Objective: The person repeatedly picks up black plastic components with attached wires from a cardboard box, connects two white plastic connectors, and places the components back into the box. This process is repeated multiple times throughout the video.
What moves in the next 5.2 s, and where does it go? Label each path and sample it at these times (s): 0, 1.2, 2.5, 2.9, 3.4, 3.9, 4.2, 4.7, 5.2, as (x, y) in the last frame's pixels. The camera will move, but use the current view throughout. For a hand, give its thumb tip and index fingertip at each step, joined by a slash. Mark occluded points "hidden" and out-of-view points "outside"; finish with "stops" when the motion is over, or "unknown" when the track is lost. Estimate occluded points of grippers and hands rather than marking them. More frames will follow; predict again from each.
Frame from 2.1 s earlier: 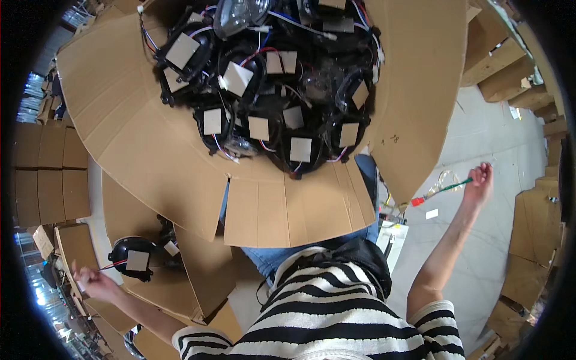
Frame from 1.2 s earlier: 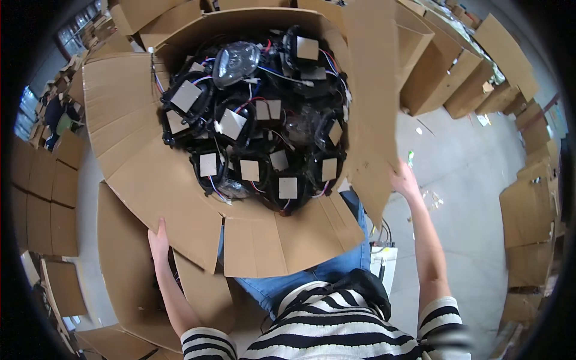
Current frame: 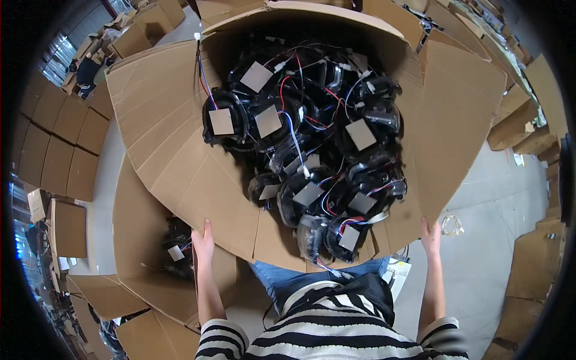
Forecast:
large open cardboard box of lamps: (304, 148) (317, 176) (317, 176) (317, 176) (317, 176) (317, 176) (317, 176) (317, 176) (314, 185)
white test connector with lead: hidden (362, 276) (348, 259) (365, 268) (358, 271) (356, 277) (466, 236) (428, 212) (429, 201)
black wired lamp: (225, 121) (236, 94) (308, 238) (308, 240) (301, 239) (300, 244) (174, 281) (173, 245) hidden
left hand: (206, 220)/(206, 218) (205, 49)/(223, 50) (318, 261)/(331, 249) (316, 269)/(326, 254) (306, 272)/(321, 256) (302, 279)/(315, 261) (79, 278)/(70, 268) (165, 229)/(169, 225) (177, 200)/(181, 198)
right hand: (424, 219)/(426, 214) (368, 278)/(366, 277) (358, 263)/(359, 262) (377, 268)/(376, 269) (370, 274)/(370, 273) (371, 279)/(370, 278) (462, 240)/(457, 237) (434, 216)/(434, 215) (434, 205)/(434, 202)

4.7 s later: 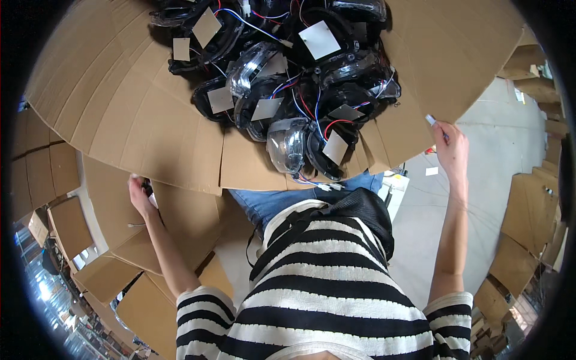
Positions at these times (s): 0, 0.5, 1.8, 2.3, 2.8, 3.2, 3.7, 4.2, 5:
large open cardboard box of lamps: (281, 76) (279, 86) (280, 104) (299, 126) stops
white test connector with lead: (431, 121) (431, 106) (429, 77) (448, 117) (340, 234) (319, 219) (321, 216) (339, 215) (337, 224)
left hand: (133, 181)/(138, 175) (129, 147)/(135, 143) (123, 133)/(131, 129) (314, 193)/(322, 178) (307, 195)/(306, 190) (301, 210)/(308, 199) (309, 212)/(316, 199) (302, 211)/(308, 202) (315, 211)/(321, 206)
right hand: (439, 126)/(438, 125) (439, 112)/(438, 109) (436, 83)/(439, 88) (453, 128)/(450, 120) (349, 236)/(348, 235) (327, 223)/(327, 223) (329, 221)/(331, 221) (347, 218)/(346, 218) (347, 227)/(346, 227)

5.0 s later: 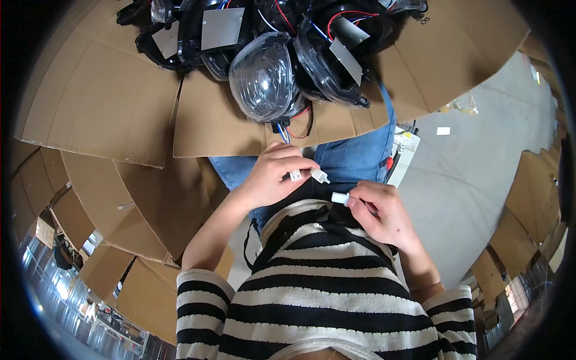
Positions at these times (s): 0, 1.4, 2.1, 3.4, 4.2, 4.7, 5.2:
white test connector with lead: (339, 198) (311, 184) (302, 200) (292, 146) (292, 179) (359, 179) (312, 195)
black wired lamp with clear lens: (263, 77) (265, 88) (224, 97) (229, 99) stops
left hand: (307, 176)/(315, 169) (288, 192)/(284, 189) (227, 213)/(230, 210) (296, 204)/(292, 176) (290, 186)/(293, 160) (278, 191)/(278, 202) (282, 195)/(279, 202)
right hand: (355, 204)/(353, 204) (329, 185)/(330, 185) (312, 202)/(309, 202) (296, 149)/(286, 154) (299, 183)/(293, 182) (368, 184)/(365, 181) (326, 195)/(326, 192)

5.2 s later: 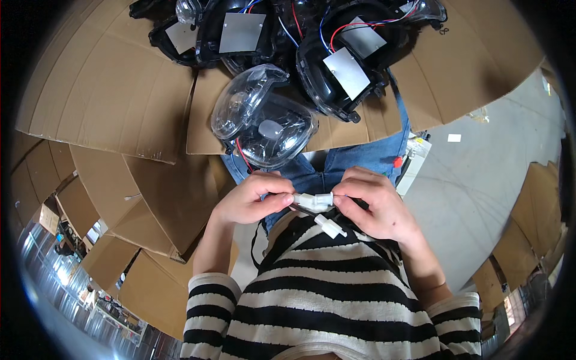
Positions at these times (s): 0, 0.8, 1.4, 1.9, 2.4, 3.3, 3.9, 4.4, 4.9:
white test connector with lead: (324, 199) (329, 199) (376, 205) (346, 226) (341, 212) (338, 214) (354, 211) (343, 208) (349, 213)
black wired lamp with clear lens: (243, 99) (242, 100) (244, 99) (244, 99) (241, 100) (239, 101) (156, 140) (118, 164) hidden
left hand: (293, 198)/(290, 204) (303, 203)/(303, 203) (300, 205)/(308, 199) (304, 209)/(313, 197) (306, 206)/(308, 196) (310, 213)/(308, 201) unknown
right hand: (339, 201)/(338, 197) (345, 203)/(350, 203) (388, 208)/(388, 207) (359, 227)/(358, 227) (354, 215)/(351, 220) (351, 217)/(347, 221) (367, 212)/(363, 213) (353, 215)/(352, 209) (363, 218)/(362, 214)

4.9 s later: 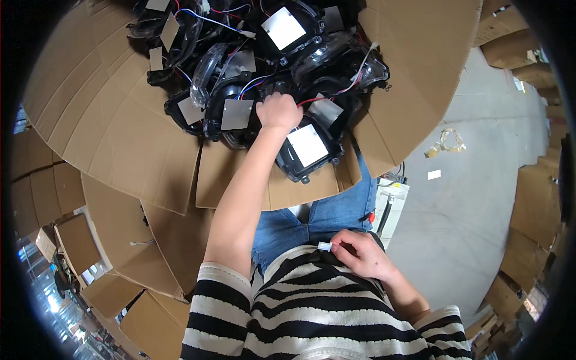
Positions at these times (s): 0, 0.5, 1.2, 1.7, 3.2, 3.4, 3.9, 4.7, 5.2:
white test connector with lead: (324, 247) (316, 248) (306, 256) (300, 240) (331, 236) (327, 242) (332, 226) (321, 242) (311, 249)
black wired lamp: (306, 147) (315, 165) (226, 182) (251, 176) (271, 189) (272, 186) (267, 188) hidden hidden
left hand: (301, 110)/(285, 107) (302, 137)/(301, 129) (197, 167)/(207, 139) (268, 210)/(277, 186) (256, 236)/(262, 233) (258, 236)/(262, 234) (216, 247)/(227, 242) (153, 218)/(156, 212) (284, 115)/(275, 118)
right hand: (336, 249)/(335, 247) (327, 252)/(327, 247) (318, 257)/(318, 253) (310, 242)/(311, 241) (343, 233)/(342, 230) (340, 237)/(340, 235) (347, 223)/(349, 224) (334, 241)/(334, 239) (325, 246)/(323, 246)

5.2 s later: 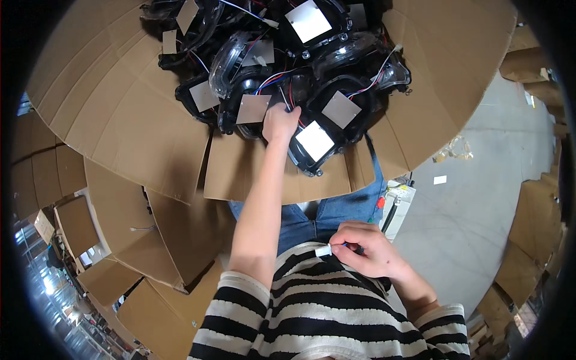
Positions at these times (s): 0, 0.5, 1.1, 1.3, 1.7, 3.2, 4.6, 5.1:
white test connector with lead: (323, 251) (322, 251) (320, 242) (329, 237) (346, 228) (347, 232) (353, 212) (341, 244)
black wired lamp: (313, 142) (279, 137) (287, 172) (281, 170) (290, 180) (285, 175) (281, 182) (128, 218)
left hand: (298, 110)/(288, 112) (273, 139)/(277, 131) (289, 198)/(298, 178) (293, 209)/(304, 198) (290, 230)/(294, 245) (268, 196)/(282, 184) (247, 218)/(251, 232) (74, 226)/(81, 222)
right hand: (337, 249)/(335, 248) (336, 251)/(336, 248) (333, 244)/(333, 237) (342, 238)/(340, 231) (363, 222)/(359, 218) (365, 229)/(367, 227) (372, 210)/(377, 207) (355, 240)/(356, 238)

